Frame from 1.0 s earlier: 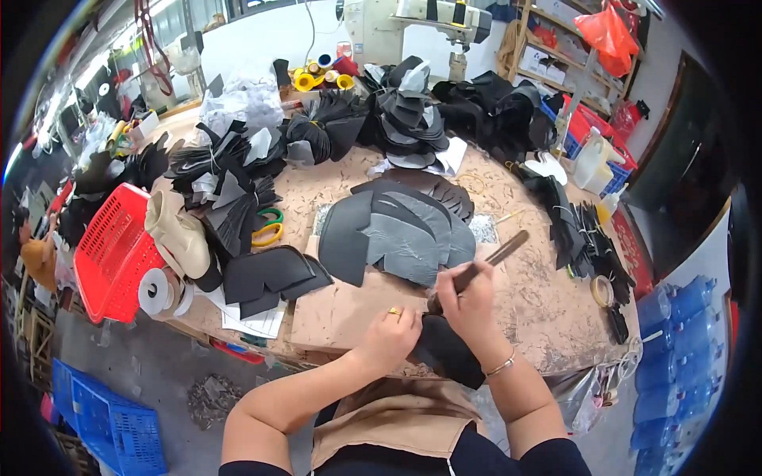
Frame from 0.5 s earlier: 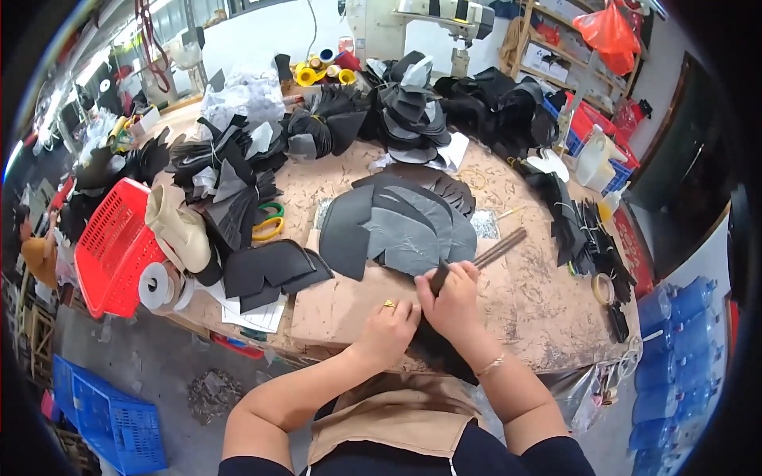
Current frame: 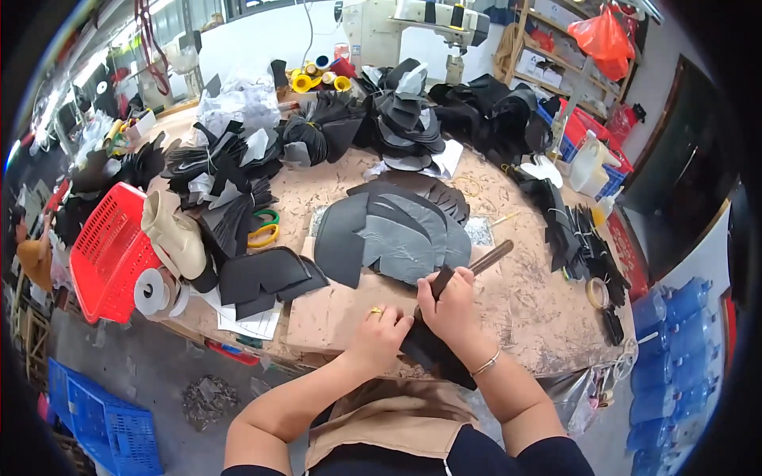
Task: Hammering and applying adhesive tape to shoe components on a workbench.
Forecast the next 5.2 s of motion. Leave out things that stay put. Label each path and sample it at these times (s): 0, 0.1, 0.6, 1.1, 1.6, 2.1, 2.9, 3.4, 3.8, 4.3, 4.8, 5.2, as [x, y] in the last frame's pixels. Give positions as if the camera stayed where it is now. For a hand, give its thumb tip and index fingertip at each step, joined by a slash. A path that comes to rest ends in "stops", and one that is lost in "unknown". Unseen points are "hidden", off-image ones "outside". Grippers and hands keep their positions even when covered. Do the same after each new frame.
hammer with wooden handle: [469, 270] [472, 263] [474, 268] [482, 262] [497, 265] [499, 272] [484, 276] [472, 275] [473, 270] [474, 280] [479, 268] [478, 276]
left hand: [398, 335]/[409, 319] [399, 333]/[404, 319] [403, 326]/[412, 318] [398, 332]/[410, 320] [409, 327]/[416, 316] [404, 329]/[418, 320] [400, 337]/[410, 323] [399, 335]/[409, 317] [401, 352]/[407, 332] [401, 361]/[404, 338] [411, 374]/[423, 356] [414, 375]/[425, 357]
right hand: [419, 282]/[426, 289] [425, 278]/[430, 286] [431, 278]/[438, 282] [433, 276]/[440, 283] [450, 272]/[454, 280] [450, 281]/[455, 288] [440, 286]/[445, 294] [428, 285]/[433, 291] [428, 285]/[431, 290] [429, 294]/[432, 299] [431, 281]/[434, 286] [437, 293]/[443, 295]

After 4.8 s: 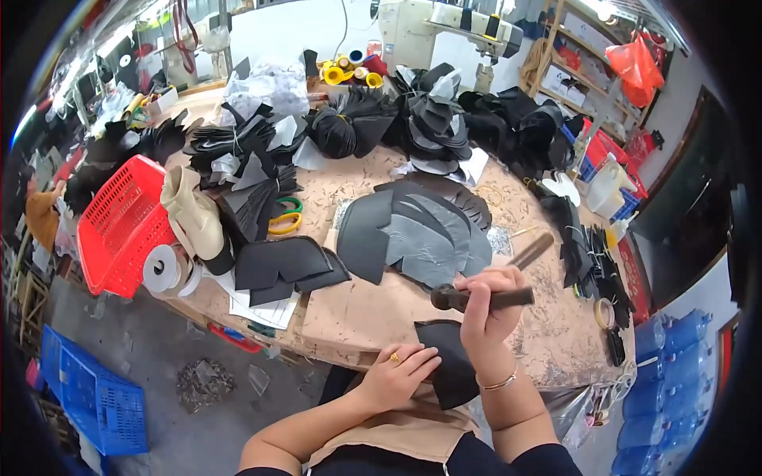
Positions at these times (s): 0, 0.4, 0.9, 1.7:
hammer with wooden handle: [505, 276] [504, 284] [534, 304] [515, 317]
black leather shoe piece: [449, 362] [449, 363] [401, 298] [370, 217]
left hand: [422, 376]/[436, 359] [424, 377]/[438, 360] [361, 301]/[365, 287] [374, 229]/[349, 193]
right hand: [457, 284]/[460, 289] [463, 297]/[469, 299] [530, 291]/[522, 297] [475, 314]/[497, 305]

